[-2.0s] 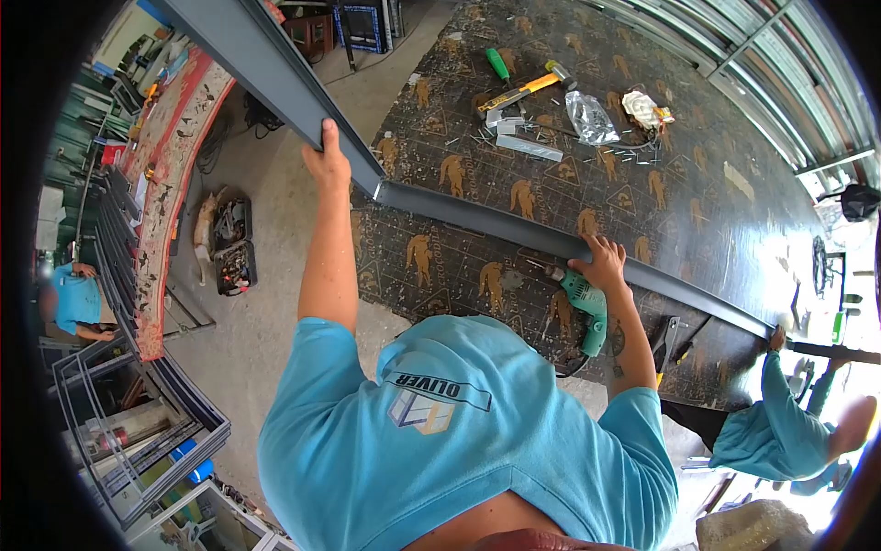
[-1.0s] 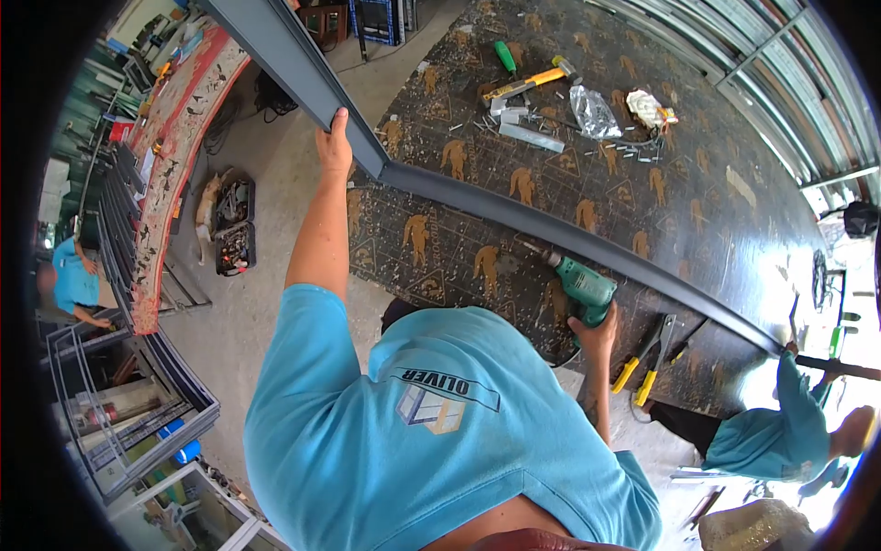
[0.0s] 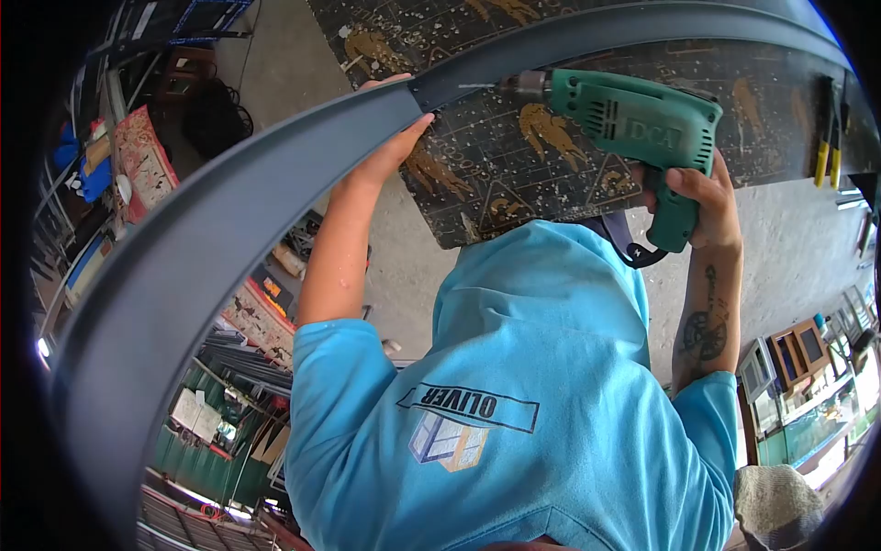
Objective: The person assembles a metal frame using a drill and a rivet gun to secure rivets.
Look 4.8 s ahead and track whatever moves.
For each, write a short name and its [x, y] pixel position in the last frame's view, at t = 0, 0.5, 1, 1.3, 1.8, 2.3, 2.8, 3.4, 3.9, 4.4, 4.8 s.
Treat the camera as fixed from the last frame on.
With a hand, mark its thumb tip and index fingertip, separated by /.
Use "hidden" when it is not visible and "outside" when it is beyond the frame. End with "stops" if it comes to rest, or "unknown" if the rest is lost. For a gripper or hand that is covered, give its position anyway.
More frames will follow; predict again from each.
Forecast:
green electric drill: [640, 127] [537, 54] [542, 51] [537, 49] [527, 43] [505, 51] [491, 77] [480, 84] [476, 81] [467, 58] [704, 125]
left hand: [430, 115]/[415, 83] [428, 110]/[397, 90] [404, 94]/[386, 84] [405, 89]/[387, 84] [405, 86]/[386, 83] [404, 86]/[385, 83] [403, 84]/[385, 80] [402, 82]/[379, 77] [406, 82]/[382, 75] [402, 87]/[383, 85] [399, 89]/[383, 83]
right hand: [676, 171]/[651, 128] [582, 78]/[562, 64] [584, 81]/[563, 57] [581, 90]/[550, 46] [569, 80]/[541, 34] [569, 92]/[529, 25] [555, 123]/[523, 40] [517, 133]/[504, 42] [521, 124]/[502, 39] [528, 97]/[504, 34] [735, 160]/[716, 121]

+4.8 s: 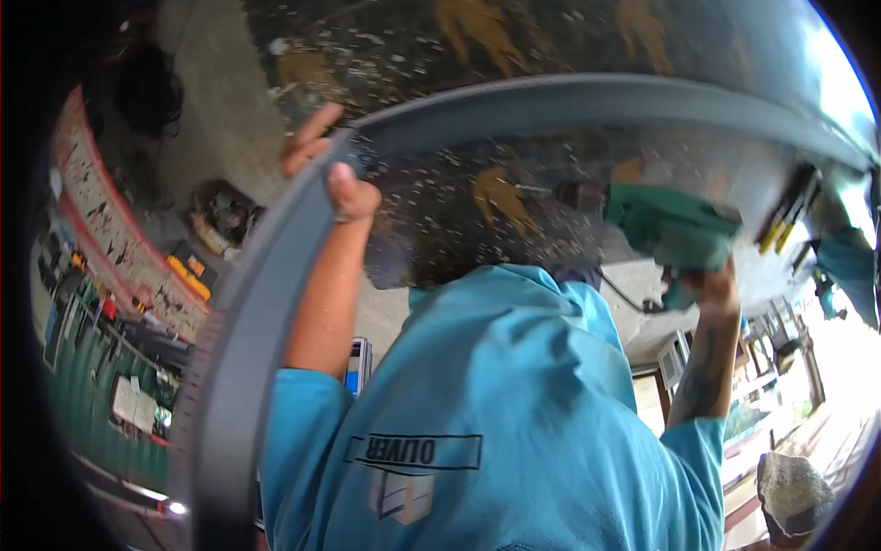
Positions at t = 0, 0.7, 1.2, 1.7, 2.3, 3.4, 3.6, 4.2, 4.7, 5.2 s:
green electric drill: [670, 227] [712, 193] stops
yellow-handled rivet gun: [789, 211] [793, 213] [806, 268] [694, 444] [583, 352] [590, 352] [584, 347] [619, 354] [548, 297] [475, 238]
dark gray aluminum frame: [351, 141] [351, 144] [357, 186] [356, 167] [356, 167] [356, 167] [356, 167] [356, 167] [356, 167] [355, 154]
left hand: [340, 161]/[320, 144] [240, 337]/[201, 280] [287, 439]/[253, 410] [530, 414]/[458, 390] [605, 375]/[554, 355] [611, 361]/[575, 355] [603, 359]/[569, 357] [648, 412]/[600, 402] [366, 398]/[309, 332] [316, 189]/[307, 131]
right hand: [690, 278]/[683, 215] [785, 211]/[802, 204] [806, 285]/[821, 255] [717, 436]/[720, 436] outside [614, 390]/[612, 388] [614, 397]/[603, 396] [601, 351]/[582, 329] [569, 333]/[547, 225] [491, 271]/[484, 175]

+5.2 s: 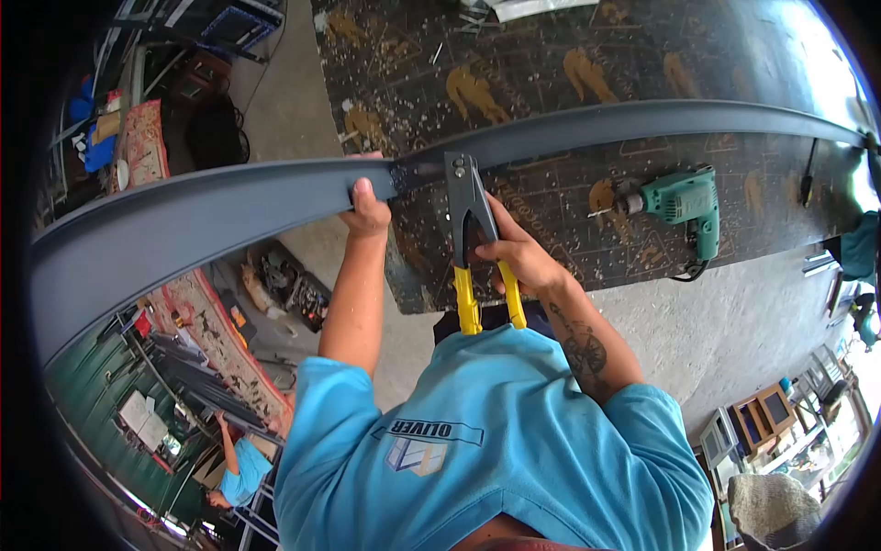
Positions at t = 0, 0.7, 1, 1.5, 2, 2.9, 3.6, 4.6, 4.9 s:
yellow-handled rivet gun: [475, 237] [456, 243] [446, 241] [448, 244] [446, 235] [443, 237] [446, 242] [454, 233] [452, 234]
left hand: [365, 180]/[364, 154] [367, 187]/[361, 165] [368, 187]/[363, 163] [382, 209]/[376, 160] [381, 179]/[381, 156] [381, 177]/[369, 158] [379, 170]/[385, 152] stops
right hand: [485, 257]/[481, 191] [464, 269]/[458, 209] [457, 268]/[456, 205] [459, 269]/[458, 205] [462, 267]/[456, 205] [455, 260]/[449, 200] [466, 289]/[442, 255] [508, 261]/[498, 216] [470, 258]/[467, 243]

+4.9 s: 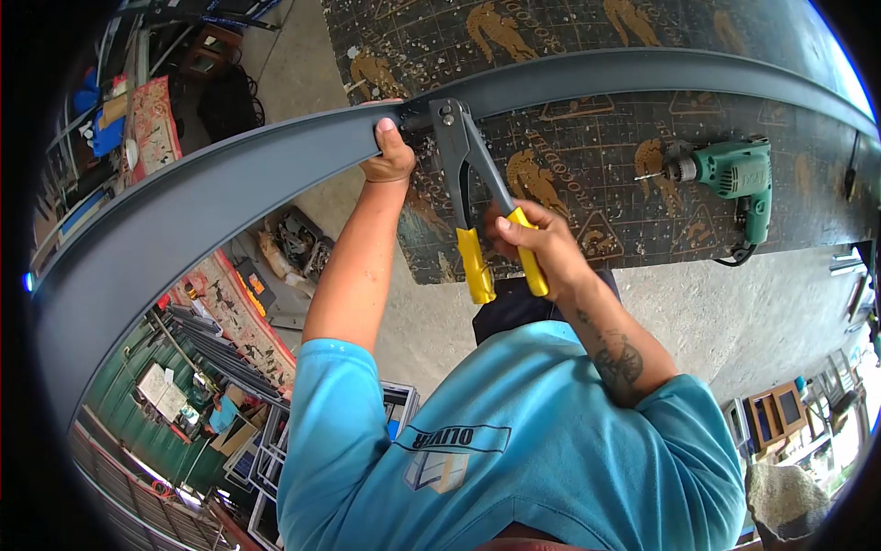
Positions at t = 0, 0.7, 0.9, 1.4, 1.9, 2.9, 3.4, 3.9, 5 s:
green electric drill: [734, 169] [734, 169] [734, 169] [734, 169] [734, 169] [734, 169] [734, 169] [734, 169] [609, 123]
yellow-handled rivet gun: [474, 193] [480, 188] [479, 188] [452, 205] [483, 189] [782, 270] [762, 333] [794, 199] [788, 196]
left hand: [386, 115]/[398, 104] [386, 118]/[397, 106] [387, 117]/[399, 105] [386, 117]/[395, 106] [392, 118]/[399, 102] [423, 143]/[408, 112] [414, 149]/[403, 125] [421, 155]/[390, 109] [333, 138]/[333, 106]
right hand: [494, 222]/[491, 204] [518, 235]/[517, 179] [531, 232]/[521, 175] [429, 269]/[435, 260] [536, 234]/[527, 173] [766, 312]/[773, 290] [791, 328]/[796, 322] [783, 217]/[810, 216] [660, 145]/[630, 137]

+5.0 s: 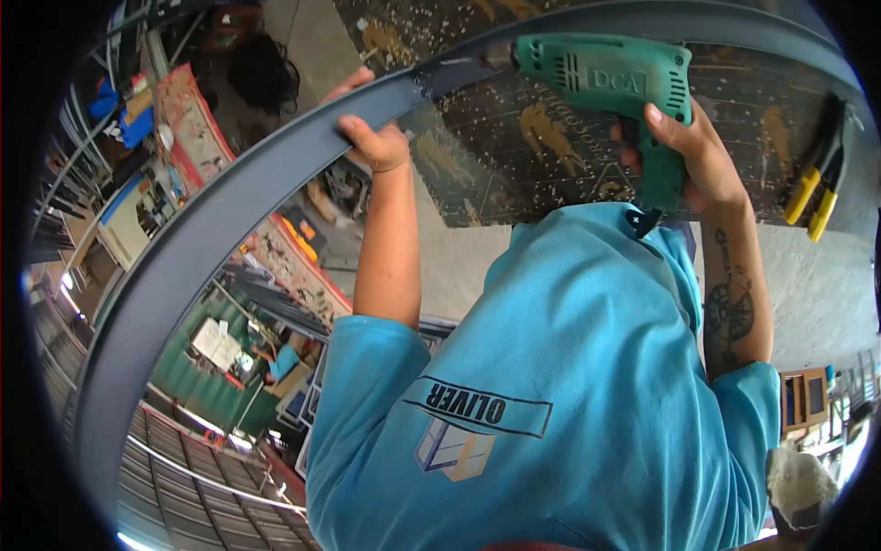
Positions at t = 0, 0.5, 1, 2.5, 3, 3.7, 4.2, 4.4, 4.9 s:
green electric drill: [608, 80] [536, 70] [530, 66] [503, 93] [490, 107] [469, 109] [478, 106] [473, 106] [483, 91]
dark gray aluminum frame: [418, 85] [414, 83] [414, 81] [413, 77] [411, 77] stops
left hand: [341, 119]/[341, 87] [368, 95]/[362, 79] [367, 94]/[364, 81] [371, 98]/[362, 82] [375, 93]/[363, 76] [373, 85]/[360, 73] stops
right hand: [648, 107]/[628, 95] [547, 64]/[548, 73] [535, 78]/[540, 60] [534, 122]/[517, 43] [522, 140]/[505, 48] [502, 141]/[482, 60] [505, 135]/[488, 55] [513, 139]/[482, 59] [514, 116]/[503, 44]

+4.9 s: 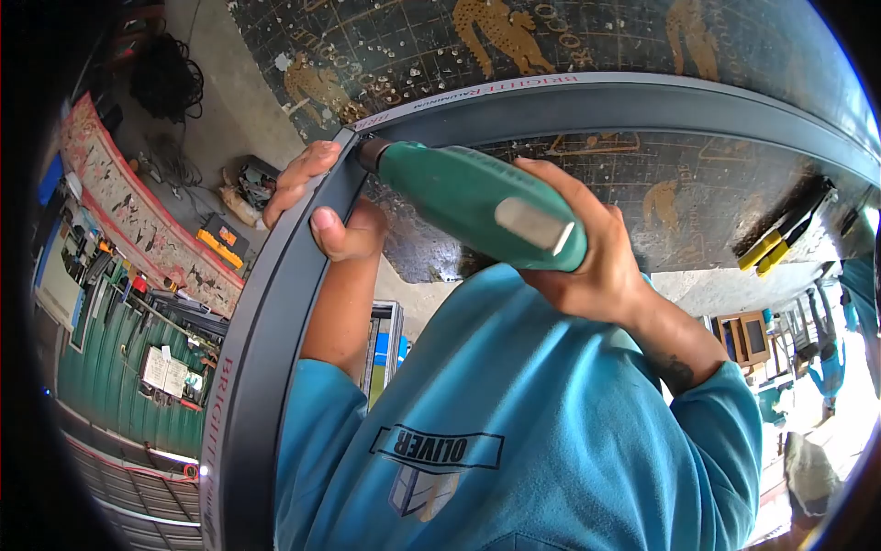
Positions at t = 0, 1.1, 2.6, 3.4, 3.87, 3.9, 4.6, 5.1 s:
green electric drill: [479, 204] [703, 183] stops
yellow-handled rivet gun: [785, 230] [799, 241] [672, 316] [571, 330] [552, 341] [551, 349] [457, 248] [449, 242]
left hand: [324, 208]/[298, 184] [419, 505]/[350, 500] [665, 197]/[671, 182] [447, 221]/[464, 231] [482, 293]/[466, 232] [495, 330]/[470, 251] [429, 231]/[355, 178] [431, 230]/[359, 178]
right hand: [527, 259]/[523, 159] [771, 253]/[794, 252] [658, 437]/[680, 415] [573, 427]/[589, 411] [565, 421]/[569, 380] [568, 422]/[569, 382] [489, 306]/[471, 293] [486, 296]/[474, 295]

